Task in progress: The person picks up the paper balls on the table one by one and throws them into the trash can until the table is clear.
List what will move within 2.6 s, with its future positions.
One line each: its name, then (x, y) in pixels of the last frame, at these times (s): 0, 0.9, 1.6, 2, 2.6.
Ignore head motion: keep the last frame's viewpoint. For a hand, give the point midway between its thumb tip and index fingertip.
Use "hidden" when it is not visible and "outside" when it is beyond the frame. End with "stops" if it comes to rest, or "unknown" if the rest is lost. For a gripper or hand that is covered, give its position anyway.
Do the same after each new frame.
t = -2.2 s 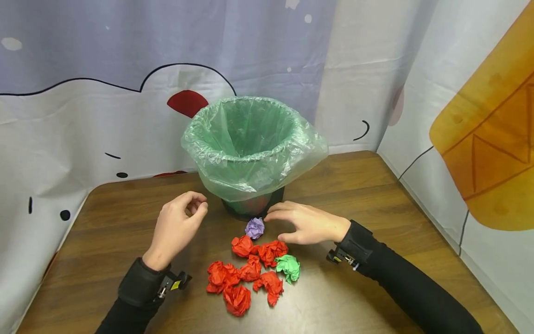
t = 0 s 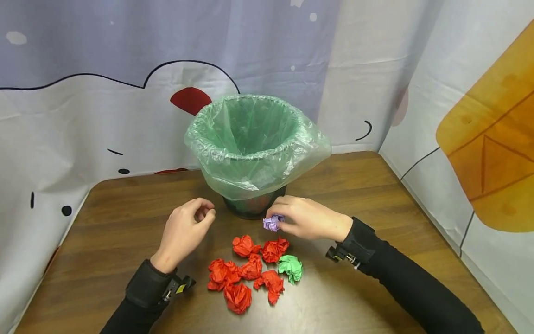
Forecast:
purple paper ball: (272, 223) (277, 208) (288, 174) (280, 138) (272, 118)
right hand: (270, 221) (274, 207) (285, 173) (280, 136) (270, 119)

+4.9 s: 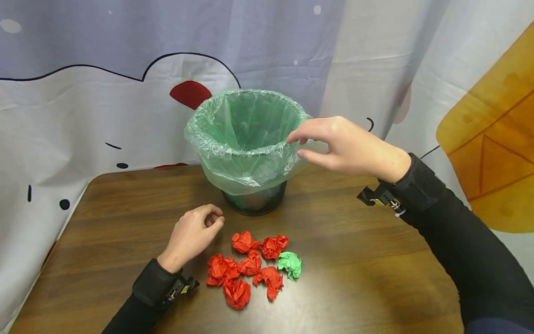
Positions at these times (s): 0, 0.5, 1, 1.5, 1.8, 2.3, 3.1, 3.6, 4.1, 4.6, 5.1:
red paper ball: (244, 241) (244, 241) (244, 241) (244, 241) (244, 241) (244, 241) (245, 240) (243, 232) (228, 221) (195, 194) (171, 152)

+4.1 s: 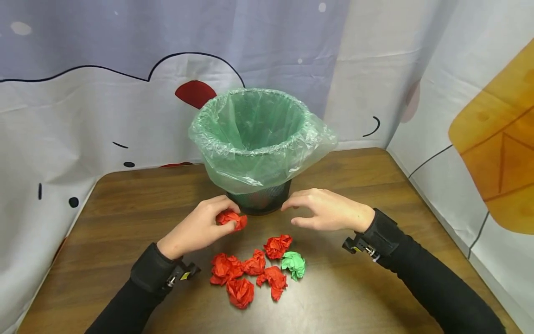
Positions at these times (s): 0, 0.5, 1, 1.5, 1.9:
red paper ball: (232, 220) (199, 193) (175, 152) (185, 115) (200, 99)
left hand: (234, 218) (200, 188) (176, 144) (186, 108) (202, 97)

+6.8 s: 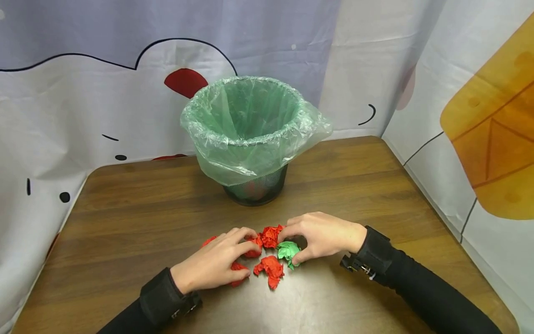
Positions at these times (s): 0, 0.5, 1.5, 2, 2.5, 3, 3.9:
green paper ball: (289, 252) (290, 255) (293, 236) (295, 206) (296, 182) (293, 141) (270, 93)
red paper ball: (238, 274) (237, 273) (224, 286) stops
right hand: (284, 253) (283, 256) (285, 239) (288, 212) (290, 188) (287, 147) (265, 97)

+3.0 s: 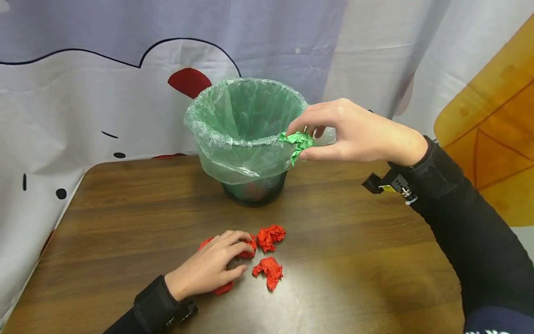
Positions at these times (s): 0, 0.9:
green paper ball: (298, 143) (275, 95)
right hand: (292, 149) (270, 99)

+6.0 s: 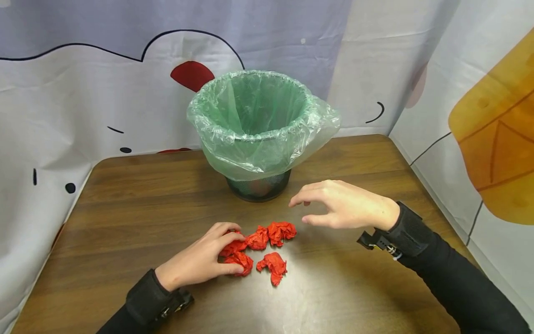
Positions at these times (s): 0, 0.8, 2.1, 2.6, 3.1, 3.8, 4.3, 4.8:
red paper ball: (232, 245) (232, 239) (208, 195) (189, 172) (174, 143) (184, 99) (202, 76) (233, 69)
left hand: (242, 252) (235, 239) (205, 193) (186, 168) (173, 138) (184, 94) (203, 72) (234, 68)

